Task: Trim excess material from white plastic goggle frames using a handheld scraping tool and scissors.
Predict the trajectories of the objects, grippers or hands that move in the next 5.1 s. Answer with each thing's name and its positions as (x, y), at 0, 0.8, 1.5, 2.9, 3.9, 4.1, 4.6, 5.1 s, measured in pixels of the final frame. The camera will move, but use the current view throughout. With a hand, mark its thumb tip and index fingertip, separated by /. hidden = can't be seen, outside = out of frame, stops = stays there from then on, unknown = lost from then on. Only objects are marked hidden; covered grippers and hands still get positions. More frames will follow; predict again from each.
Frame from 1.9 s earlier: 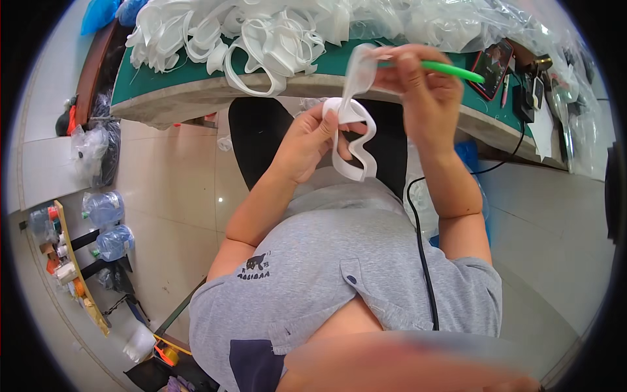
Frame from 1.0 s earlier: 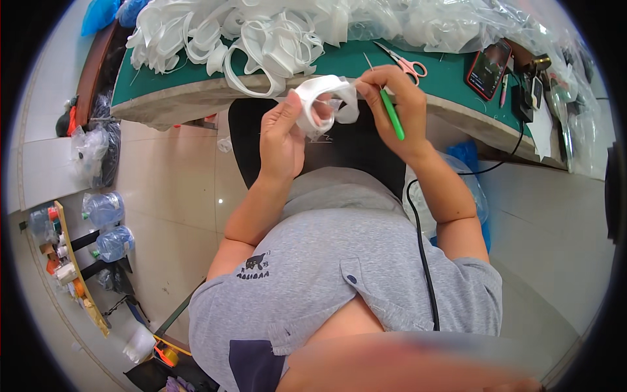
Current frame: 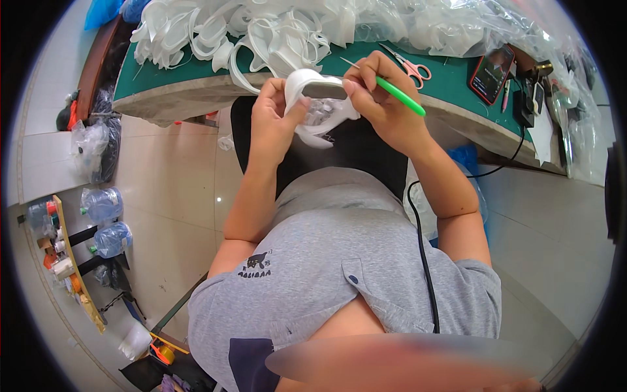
green-handled scraping tool: (394, 92) (353, 127) (489, 202) (344, 78) (342, 52) (343, 63) (372, 77) (359, 92)
white plastic goggle frame: (319, 100) (247, 93) (470, 192) hidden hidden hidden hidden hidden
white plastic goggle frame: hidden hidden hidden hidden hidden hidden (196, 52) (199, 84)
tangled bunch of white goggle frames: (290, 41) (290, 41) (297, 46) (286, 49) (290, 54) (295, 52) stops
left hand: (306, 101)/(298, 90) (237, 89)/(259, 89) (281, 41)/(288, 24) (308, 107)/(315, 97) (245, 70)/(240, 71) (219, 71)/(214, 66) (196, 52)/(188, 55) (165, 70)/(190, 60)
right hand: (347, 88)/(370, 90) (328, 116)/(344, 113) (475, 193)/(487, 196) (318, 67)/(334, 64) (305, 46)/(296, 39) (303, 54)/(295, 49) (331, 64)/(324, 60) (321, 85)/(319, 67)

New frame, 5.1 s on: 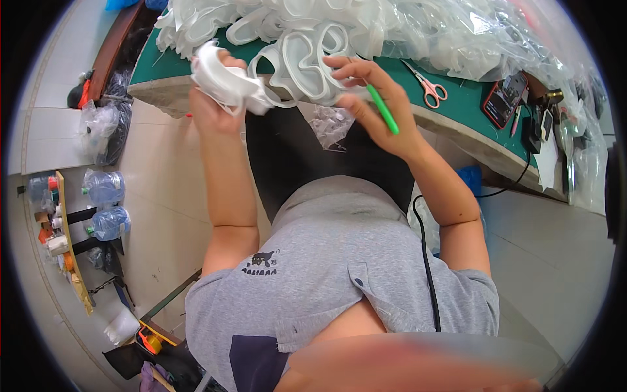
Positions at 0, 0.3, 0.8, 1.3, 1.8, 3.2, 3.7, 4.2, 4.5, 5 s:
green-handled scraping tool: (380, 106) (416, 110) (442, 135) (454, 151) (474, 153) (489, 201) (460, 130) (483, 152) (386, 133) (390, 135)
white plastic goggle frame: (251, 94) (329, 91) (392, 107) (388, 123) (395, 131) hidden hidden hidden hidden hidden
white plastic goggle frame: (221, 78) (259, 110) (323, 135) (326, 129) (324, 142) (373, 138) (337, 109) (244, 68) (300, 81) (321, 93)
thin plastic trimming: hidden hidden hidden hidden hidden hidden (409, 92) (478, 146) (350, 158) hidden
left hand: (189, 60)/(215, 53) (230, 69)/(256, 77) (318, 110)/(350, 105) (302, 102)/(340, 96) (301, 129)/(354, 98) (357, 125)/(365, 121) (307, 100)/(313, 92) (219, 81)/(231, 65) (266, 88)/(271, 77) (308, 104)/(307, 86)
right hand: (345, 95)/(344, 78) (373, 114)/(393, 102) (402, 134)/(425, 120) (420, 151)/(441, 138) (450, 143)/(460, 141) (477, 181)/(457, 168) (441, 88)/(434, 92) (468, 117)/(461, 113) (364, 112)/(352, 93) (341, 123)/(346, 115)

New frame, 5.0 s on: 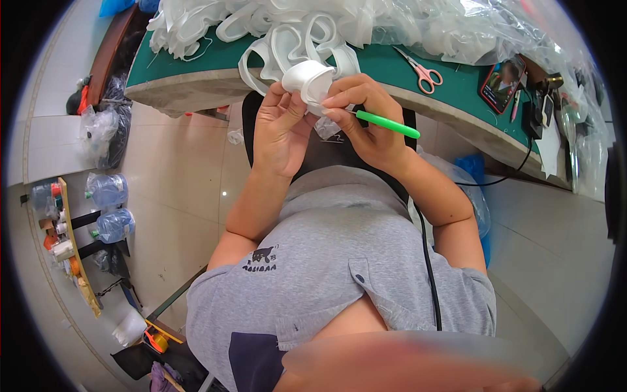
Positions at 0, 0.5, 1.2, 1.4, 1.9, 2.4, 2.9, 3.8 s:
green-handled scraping tool: (380, 122) (376, 136) (438, 83) (490, 68) (421, 122) (372, 127) (394, 137) (432, 112)
white plastic goggle frame: (309, 83) (311, 85) (363, 127) (356, 87) (354, 102) (339, 101) (331, 100) (343, 84)
left hand: (297, 96)/(296, 78) (300, 99)/(299, 84) (322, 95)/(367, 106) (335, 111)/(351, 106) (336, 118)/(347, 110) (342, 121)/(354, 127) (290, 81)/(318, 70) (316, 99)/(307, 79)
right hand: (330, 112)/(334, 104) (342, 99)/(344, 95) (400, 74)/(389, 72) (466, 49)/(453, 42) (392, 90)/(388, 76) (358, 110)/(362, 94) (371, 105)/(373, 101) (391, 74)/(413, 86)

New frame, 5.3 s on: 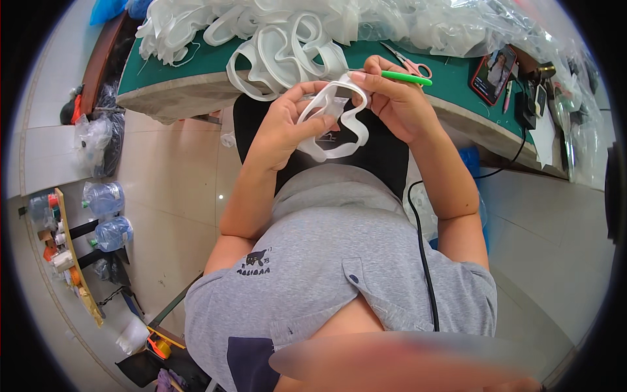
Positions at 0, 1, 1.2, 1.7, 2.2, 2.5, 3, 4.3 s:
green-handled scraping tool: (402, 77) (420, 79) (420, 81) (409, 120) (408, 123) (408, 125) (411, 122) (405, 71)
pink-handled scissors: (409, 65) (409, 65) (415, 69) (387, 112) (386, 112) (384, 113) (387, 112) (397, 59)
white plastic goggle frame: (334, 120) (326, 135) (320, 138) (321, 145) (322, 150) (323, 151) (323, 152) (321, 100)
left hand: (335, 120)/(330, 90) (322, 103)/(338, 113) (319, 103)/(334, 109) (330, 110)/(346, 122) (337, 112)/(343, 133) (338, 112)/(343, 136) (338, 113)/(341, 135) (290, 95)/(310, 75)
right hand: (362, 73)/(375, 76) (425, 78)/(424, 62) (423, 84)/(422, 68) (403, 114)/(384, 91) (408, 110)/(380, 89) (406, 110)/(377, 89) (408, 109)/(381, 89) (393, 79)/(392, 67)

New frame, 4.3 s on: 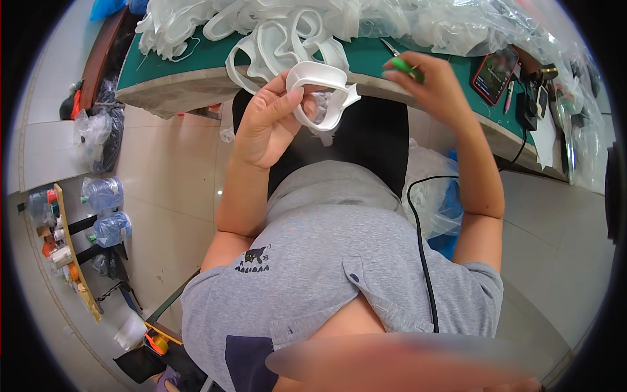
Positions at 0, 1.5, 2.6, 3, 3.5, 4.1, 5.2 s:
green-handled scraping tool: (406, 69) (513, 212) (352, 36) (353, 41) (349, 55) (358, 95) (313, 25)
pink-handled scissors: (398, 57) (418, 70) stops
white plastic goggle frame: (320, 96) (487, 210) hidden hidden hidden hidden hidden
white plastic goggle frame: (251, 67) (251, 70) (256, 74) (265, 77) (260, 77) (270, 76) (250, 51)
tangled bunch of white goggle frames: (299, 41) (299, 41) (299, 41) (303, 42) (302, 45) (307, 43) (295, 59)
left hand: (289, 91)/(309, 71) (234, 65)/(235, 66) (258, 73)/(254, 62) (263, 76)/(272, 58) (252, 69)/(264, 61) (268, 76)/(273, 60) (257, 42)/(253, 29)
right hand: (394, 76)/(393, 65) (506, 208)/(506, 211) (352, 8)/(350, 43) (318, 50)/(314, 51) (313, 60)/(311, 56) (322, 66)/(316, 67) (280, 28)/(277, 22)

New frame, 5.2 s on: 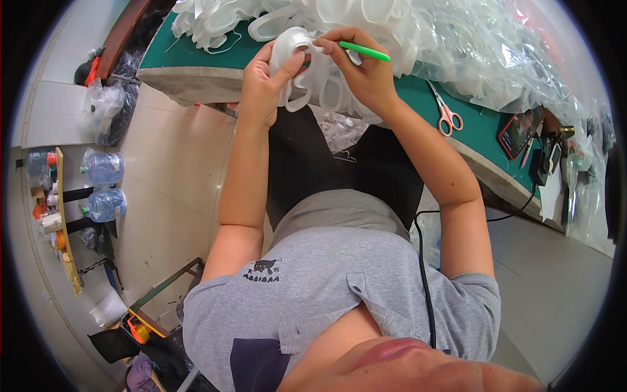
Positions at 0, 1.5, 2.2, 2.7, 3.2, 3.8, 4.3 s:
green-handled scraping tool: (360, 50) (476, 50) (428, 38) (358, 60) (336, 80) (392, 93) (417, 124)
white plastic goggle frame: (293, 61) (236, 92) (331, 66) (255, 61) (242, 71) (283, 81) (350, 140)
tangled bunch of white goggle frames: (331, 76) (368, 47) (364, 83) (343, 84) (340, 76) (336, 65) (336, 65)
left hand: (302, 53)/(298, 38) (253, 59)/(264, 61) (333, 55)/(337, 38) (216, 53)/(221, 37) (191, 69)/(206, 44) (224, 80)/(238, 48) (355, 113)/(359, 108)
right hand: (327, 46)/(325, 39) (454, 20)/(461, 27) (387, 36)/(392, 27) (328, 61)/(336, 57) (322, 78)/(321, 73) (340, 88)/(358, 77) (387, 98)/(401, 101)

